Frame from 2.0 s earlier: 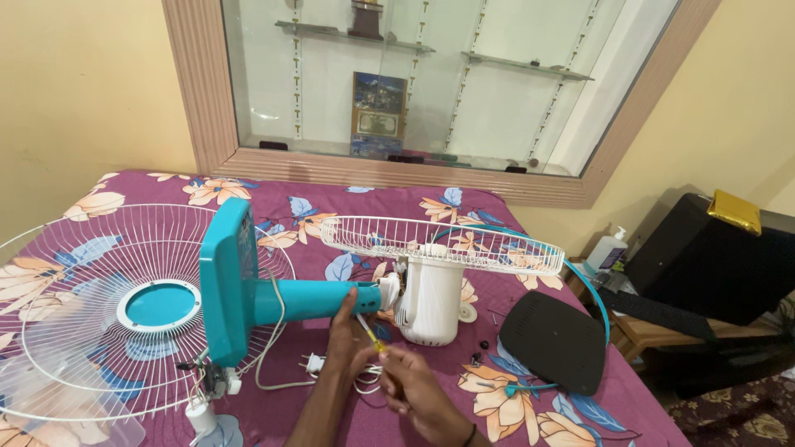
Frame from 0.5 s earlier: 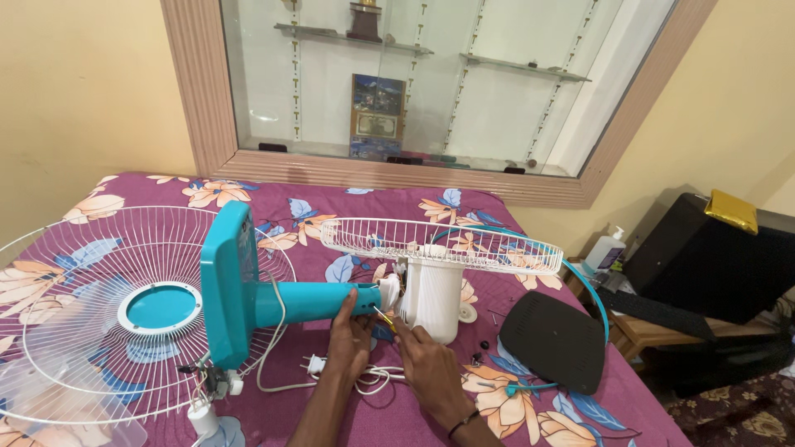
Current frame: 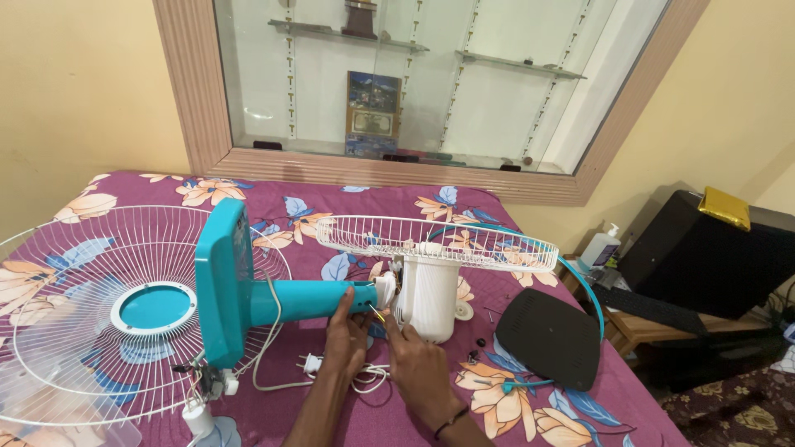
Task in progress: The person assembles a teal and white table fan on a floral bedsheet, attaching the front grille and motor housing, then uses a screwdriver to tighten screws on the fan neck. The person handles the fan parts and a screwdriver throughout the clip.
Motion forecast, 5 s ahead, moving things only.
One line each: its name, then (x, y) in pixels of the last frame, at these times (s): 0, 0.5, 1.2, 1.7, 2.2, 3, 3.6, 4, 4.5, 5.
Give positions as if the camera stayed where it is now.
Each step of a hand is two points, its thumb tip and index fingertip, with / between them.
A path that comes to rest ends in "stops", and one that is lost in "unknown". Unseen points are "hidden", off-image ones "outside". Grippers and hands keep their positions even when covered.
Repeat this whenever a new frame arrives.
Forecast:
yellow-handled screwdriver: (383, 319) (382, 332) (382, 337) (372, 341) (388, 322) (391, 318) (385, 321) (391, 328) (394, 326) (388, 322)
right hand: (394, 343)/(388, 316) (393, 337)/(376, 338) (388, 337)/(371, 348) (372, 351)/(368, 362) (395, 342)/(394, 317) (399, 334)/(397, 310) (388, 334)/(392, 318) (401, 327)/(379, 334) (405, 327)/(387, 337) (394, 339)/(393, 316)

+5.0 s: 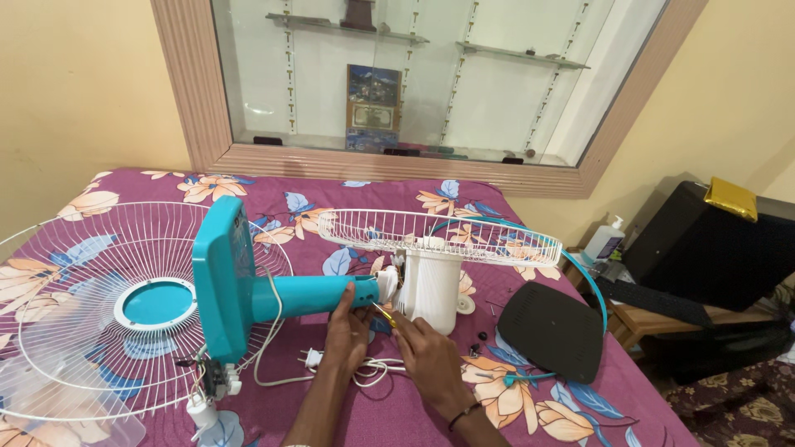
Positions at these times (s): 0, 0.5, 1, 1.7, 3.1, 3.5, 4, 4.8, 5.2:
right hand: (395, 334)/(394, 312) (393, 331)/(393, 309) (392, 330)/(391, 308) (388, 321)/(376, 321) (393, 332)/(391, 311) (388, 332)/(387, 311) (388, 322)/(375, 320) (402, 321)/(394, 314) (391, 326)/(393, 311)

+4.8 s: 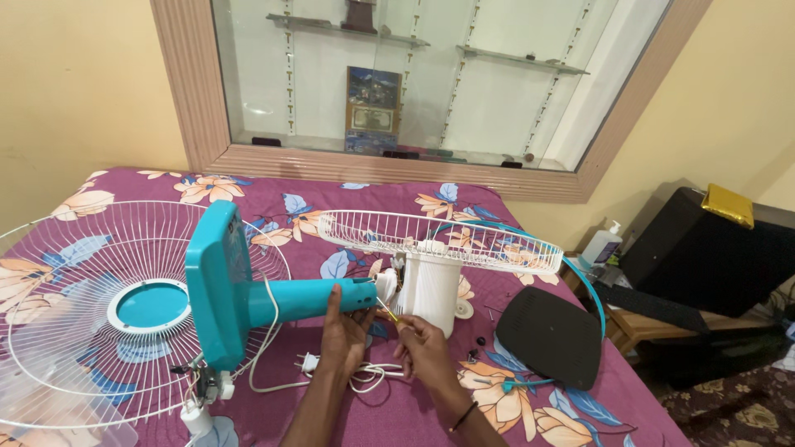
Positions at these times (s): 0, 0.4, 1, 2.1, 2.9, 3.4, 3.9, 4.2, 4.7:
right hand: (400, 325)/(392, 317) (389, 329)/(391, 315) (389, 329)/(391, 316) (389, 330)/(389, 313) (388, 333)/(389, 314) (389, 332)/(389, 313) (388, 332)/(386, 311) (390, 327)/(385, 313) (396, 324)/(380, 328)

